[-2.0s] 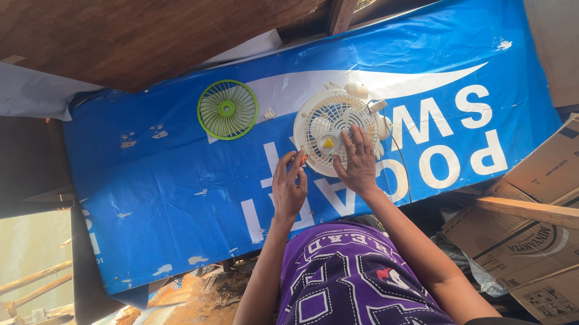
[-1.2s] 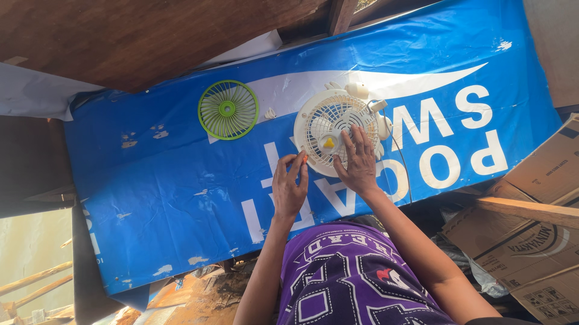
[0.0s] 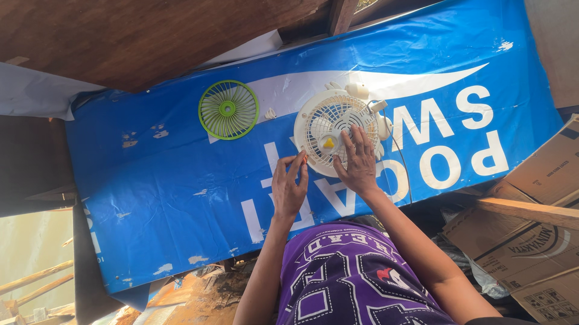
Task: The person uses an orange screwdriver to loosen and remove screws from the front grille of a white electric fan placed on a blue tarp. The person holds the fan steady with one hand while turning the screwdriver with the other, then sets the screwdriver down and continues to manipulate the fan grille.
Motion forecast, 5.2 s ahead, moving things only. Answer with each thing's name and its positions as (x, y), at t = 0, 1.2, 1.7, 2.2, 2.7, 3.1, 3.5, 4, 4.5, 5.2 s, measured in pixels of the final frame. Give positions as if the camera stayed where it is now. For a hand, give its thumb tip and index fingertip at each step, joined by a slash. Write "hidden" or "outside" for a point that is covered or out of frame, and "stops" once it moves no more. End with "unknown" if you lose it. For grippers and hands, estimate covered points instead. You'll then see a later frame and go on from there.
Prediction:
orange screwdriver: (304, 157) (303, 159) (304, 157) (306, 155) (307, 157) (308, 158) (306, 157) (273, 181) (283, 175) (277, 166)
left hand: (305, 166)/(303, 151) (303, 167)/(303, 151) (303, 167)/(304, 151) (305, 166)/(305, 151) (306, 167)/(305, 153) (312, 168)/(305, 159) (306, 166)/(304, 154) (262, 186)/(260, 180) (283, 169)/(275, 159) (291, 150)/(300, 143)

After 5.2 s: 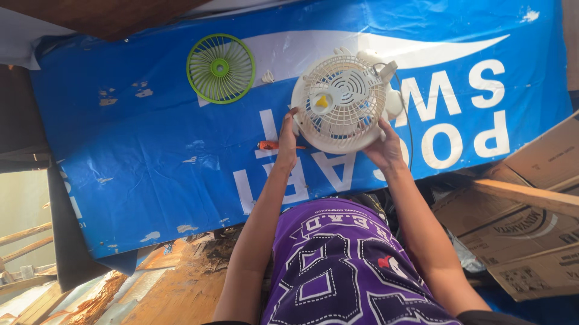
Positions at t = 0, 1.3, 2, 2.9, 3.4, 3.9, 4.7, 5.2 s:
white electric fan: (340, 103) (339, 93) (353, 111) (349, 108) stops
tiny screw: hidden hidden hidden (338, 155) (331, 157) hidden hidden (286, 59)
left hand: (286, 116)/(296, 108) (272, 135)/(290, 130) (281, 118)/(337, 110) (303, 107)/(388, 91) (307, 123)/(361, 99) (276, 154)/(283, 143) (276, 158)/(277, 141) (278, 149)/(279, 143)
right hand: (381, 120)/(369, 114) (384, 133)/(389, 106) (385, 140)/(373, 131) (343, 173)/(360, 153) (333, 162)/(339, 150) (304, 75)/(305, 73) (296, 63)/(291, 56) (361, 135)/(359, 128)

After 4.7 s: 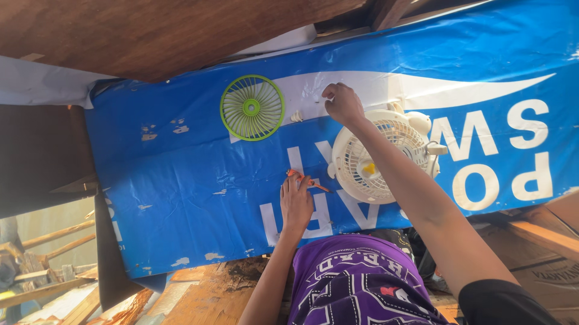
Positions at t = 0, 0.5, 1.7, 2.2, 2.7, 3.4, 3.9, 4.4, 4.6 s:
orange screwdriver: (306, 180) (313, 183) (412, 208) (416, 187) (435, 181) (462, 188) (443, 178) (429, 180) (427, 179)
left hand: (305, 193)/(308, 177) (308, 184)/(310, 178) (353, 202)/(344, 180) (358, 184)/(340, 165) (359, 175)/(338, 160) (358, 180)/(333, 162) (349, 177)/(326, 164) (347, 165)/(333, 154) (361, 157)/(342, 149)
right hand: (329, 103)/(325, 96) (395, 179)/(393, 172) (411, 209)/(398, 204) (412, 192)/(403, 184) (427, 187)/(415, 182) (454, 196)/(442, 189) (438, 187)/(426, 176) (428, 188)/(417, 180) (427, 187)/(415, 181)

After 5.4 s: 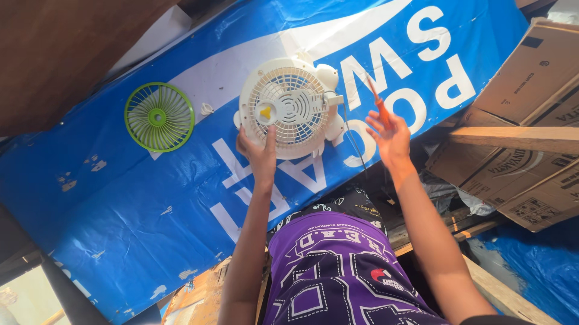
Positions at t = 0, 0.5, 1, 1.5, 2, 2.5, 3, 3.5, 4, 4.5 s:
white electric fan: (286, 108) (276, 108) (279, 114) (283, 115) stops
orange screwdriver: (381, 108) (319, 52) (341, 103) (356, 119) (367, 143) (367, 148) (351, 148) (347, 150) stops
left hand: (272, 130)/(242, 127) (253, 149)/(254, 147) (238, 129)/(231, 125) (254, 126)/(229, 117) (329, 159)/(304, 138) (325, 161)/(305, 137) (324, 157)/(303, 133) stops
right hand: (392, 114)/(378, 107) (338, 58)/(330, 62) (358, 108)/(350, 112) (366, 133)/(360, 131) (375, 150)/(372, 136) (370, 155)/(367, 143) (352, 155)/(354, 146) (342, 157)/(352, 150) (341, 158)/(348, 149) (347, 159)/(350, 150)

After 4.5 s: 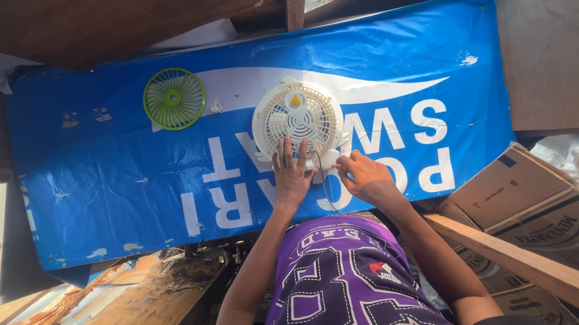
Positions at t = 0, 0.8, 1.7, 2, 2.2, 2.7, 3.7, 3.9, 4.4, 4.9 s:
orange screwdriver: (338, 166) (338, 166) (338, 165) (352, 161) (359, 160) (354, 159) (339, 162) stops
right hand: (337, 171)/(341, 166) (339, 171)/(344, 167) (338, 173)/(341, 165) (356, 166)/(355, 158) (363, 164)/(362, 157) (356, 167)/(354, 159) (340, 170)/(341, 162) stops

